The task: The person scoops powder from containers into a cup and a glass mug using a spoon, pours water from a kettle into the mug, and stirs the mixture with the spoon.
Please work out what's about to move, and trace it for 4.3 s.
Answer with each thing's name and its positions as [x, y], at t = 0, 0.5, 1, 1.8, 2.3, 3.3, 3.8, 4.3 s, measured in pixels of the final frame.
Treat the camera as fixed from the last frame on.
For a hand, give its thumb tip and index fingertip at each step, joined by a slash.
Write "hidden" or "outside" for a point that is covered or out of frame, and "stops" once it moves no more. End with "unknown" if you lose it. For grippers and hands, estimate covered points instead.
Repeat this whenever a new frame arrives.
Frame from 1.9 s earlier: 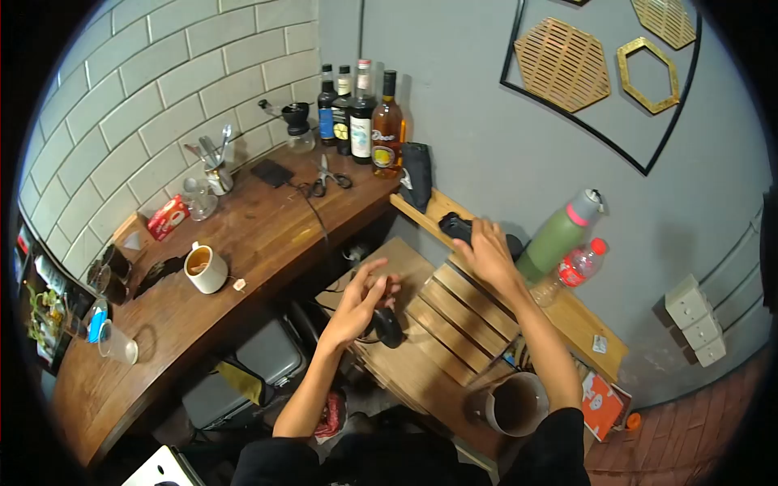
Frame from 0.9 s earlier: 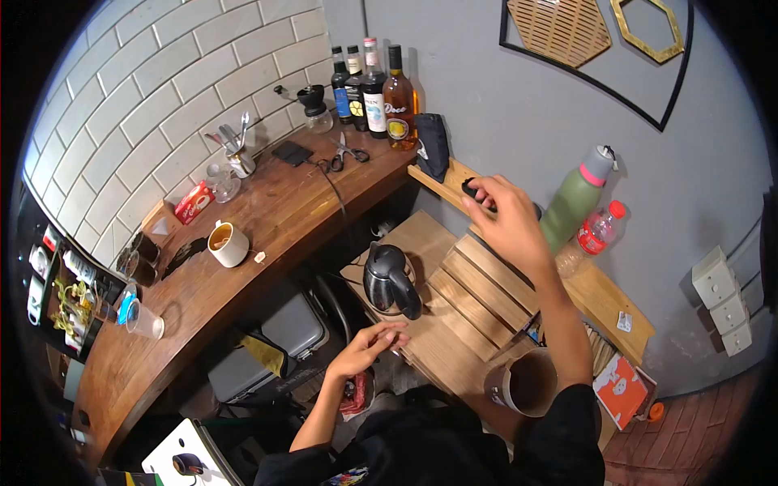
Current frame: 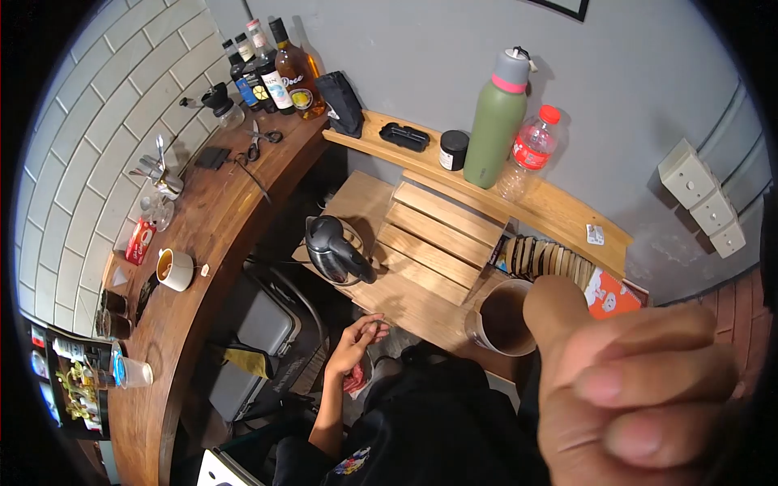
left hand: [375, 323]/[382, 312] [375, 324]/[383, 313] [383, 319]/[390, 309] [357, 375]/[365, 360] [347, 463]/[391, 416] [364, 421]/[407, 377] [397, 393]/[429, 374] [444, 344]/[457, 332]

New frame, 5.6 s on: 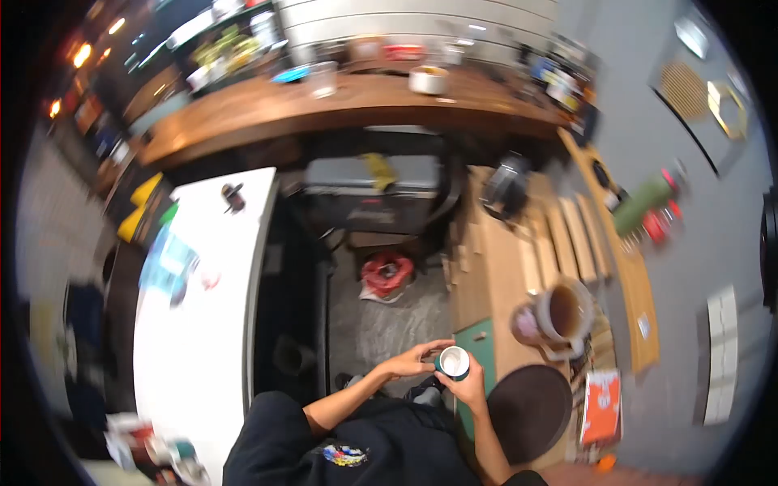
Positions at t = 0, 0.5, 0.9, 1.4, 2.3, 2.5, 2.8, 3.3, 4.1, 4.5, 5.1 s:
teal paper cup with white interior: [452, 363] [254, 352] [213, 348] [198, 332] [179, 335] [173, 337] stops
blue plastic container with pink powder: [163, 275] [163, 275] [163, 275] [163, 275] [163, 275] [163, 275] [163, 275] [159, 281] [162, 290] stops
small metal spoon: hidden [199, 268] [199, 268] [199, 268] [194, 266] [190, 270] [186, 269] [183, 266] [166, 255] stops
left hand: [436, 369]/[455, 339] [271, 372]/[248, 335] [231, 355]/[206, 344] [213, 326]/[192, 330] [190, 331]/[170, 337] [185, 335]/[162, 345] [174, 322]/[148, 328] [171, 280]/[140, 294] [176, 287]/[146, 293] [181, 289]/[149, 297] [176, 286]/[147, 301]
right hand: [437, 369]/[452, 350] [263, 366]/[259, 337] [225, 366]/[215, 337] [211, 301]/[209, 292] [207, 269]/[212, 262] [202, 278]/[210, 273] [199, 273]/[207, 268] [199, 270]/[201, 268] [198, 253]/[200, 253] [201, 235]/[205, 246] [202, 237]/[206, 243]

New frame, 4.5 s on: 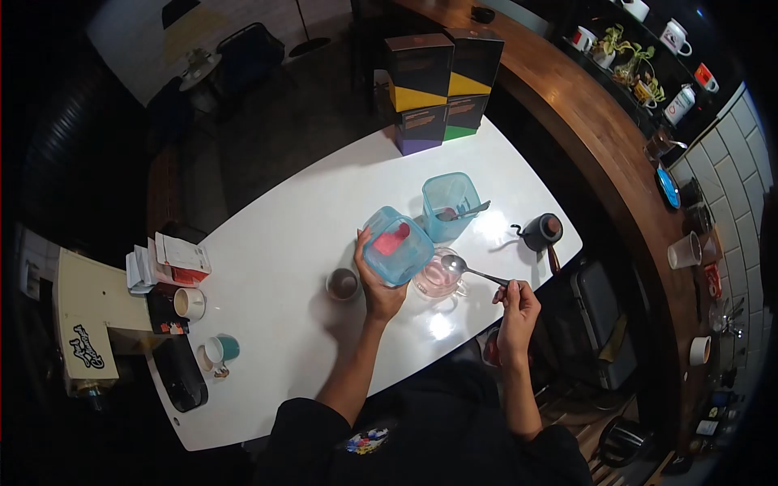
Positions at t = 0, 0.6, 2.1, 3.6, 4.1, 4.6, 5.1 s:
small metal spoon: [475, 273] [471, 258] [437, 256] [437, 256] hidden hidden hidden
large metal spoon: [466, 213] [466, 213] [468, 210] [416, 233] [413, 235] [403, 239] [414, 237]
left hand: [412, 263]/[366, 231] [412, 255]/[358, 230] [410, 256]/[361, 227] [417, 259]/[376, 224] [421, 257]/[380, 222] stops
right hand: [511, 277]/[499, 289] [500, 262]/[495, 269] [473, 211]/[478, 200] [443, 245]/[436, 233] [428, 245]/[425, 238] [425, 253]/[413, 241] [429, 250]/[426, 234]

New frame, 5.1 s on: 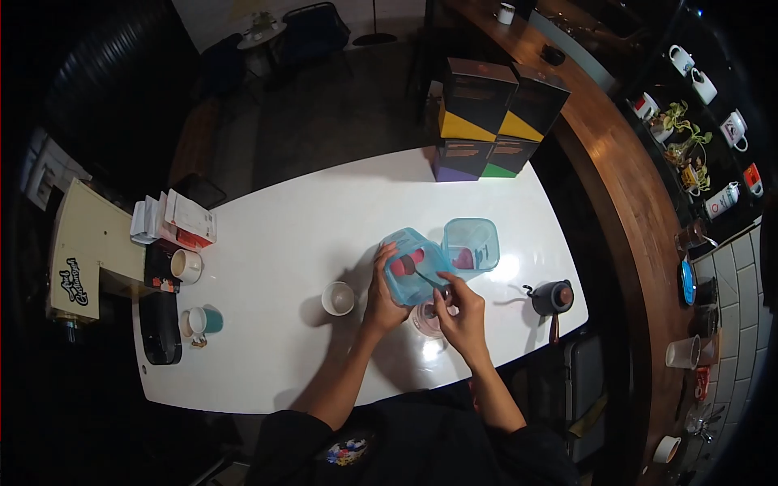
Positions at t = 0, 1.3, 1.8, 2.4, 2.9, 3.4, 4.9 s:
teal paper cup with white interior: [338, 299] [338, 299] [339, 299] [379, 309] [394, 310] [405, 314] [430, 324]
blue plastic container with pink powder: [415, 267] [404, 231] stops
clear glass mug: [430, 318] [430, 318] [430, 318] [430, 318] [430, 318] [430, 318] [464, 314]
large metal spoon: [423, 276] [425, 234] stops
left hand: [424, 291]/[393, 245] [400, 270]/[362, 229] [356, 317]/[324, 276] [395, 321]/[372, 289] [406, 321]/[386, 289] [417, 324]/[399, 293] [442, 338]/[437, 307]
right hand: [434, 291]/[436, 274] [458, 309]/[469, 327] [457, 308]/[454, 330] [472, 296]/[475, 326] [472, 304]/[470, 321] [473, 306]/[471, 328] [452, 325]/[471, 317]

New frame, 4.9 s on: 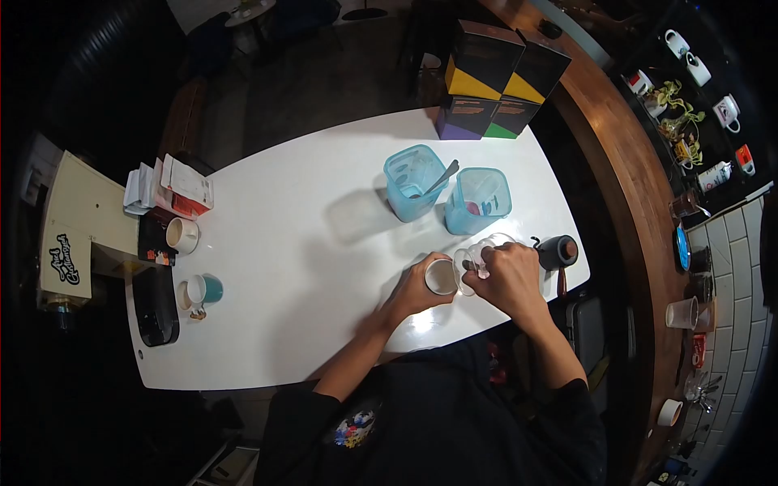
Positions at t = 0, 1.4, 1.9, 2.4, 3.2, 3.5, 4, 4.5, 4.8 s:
clear glass mug: [481, 259] [461, 257] [450, 261] [447, 265] [499, 269] [501, 274] [499, 257] [515, 244] [524, 246]
small metal spoon: [470, 266] hidden hidden hidden [504, 274] [505, 279] [499, 266] [502, 259] [506, 260]
right hand: [470, 271]/[488, 263] [446, 285]/[445, 282] [453, 293]/[454, 285] [447, 300]/[455, 293] [508, 265]/[514, 281] [510, 273]/[509, 283] [498, 267]/[494, 279] [491, 262]/[487, 274] [490, 264]/[494, 279]

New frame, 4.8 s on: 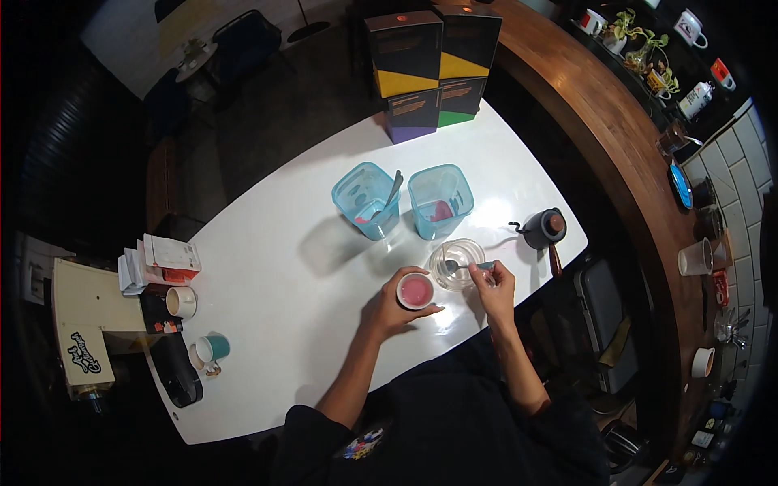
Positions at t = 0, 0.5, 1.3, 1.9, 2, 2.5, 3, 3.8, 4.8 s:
teal paper cup with white interior: [415, 292] [358, 278] [358, 279] hidden hidden hidden hidden hidden hidden
blue plastic container with pink powder: [367, 200] [367, 200] [366, 199] [378, 230] stops
large metal spoon: [391, 194] [391, 194] [384, 192] [381, 219] [382, 220] [390, 224] [389, 230] [390, 225] [385, 223]
left hand: [441, 307]/[423, 272] [388, 288]/[357, 248] [387, 224]/[336, 171] [402, 257]/[360, 202] [403, 257]/[359, 204] [404, 260]/[361, 209] stops
right hand: [470, 262]/[479, 276] [475, 234]/[487, 228] [386, 179]/[395, 179] [394, 212]/[396, 209] [399, 215]/[395, 209] [405, 220]/[406, 219] [397, 229]/[399, 225] [399, 225]/[399, 220] [401, 218]/[395, 217]

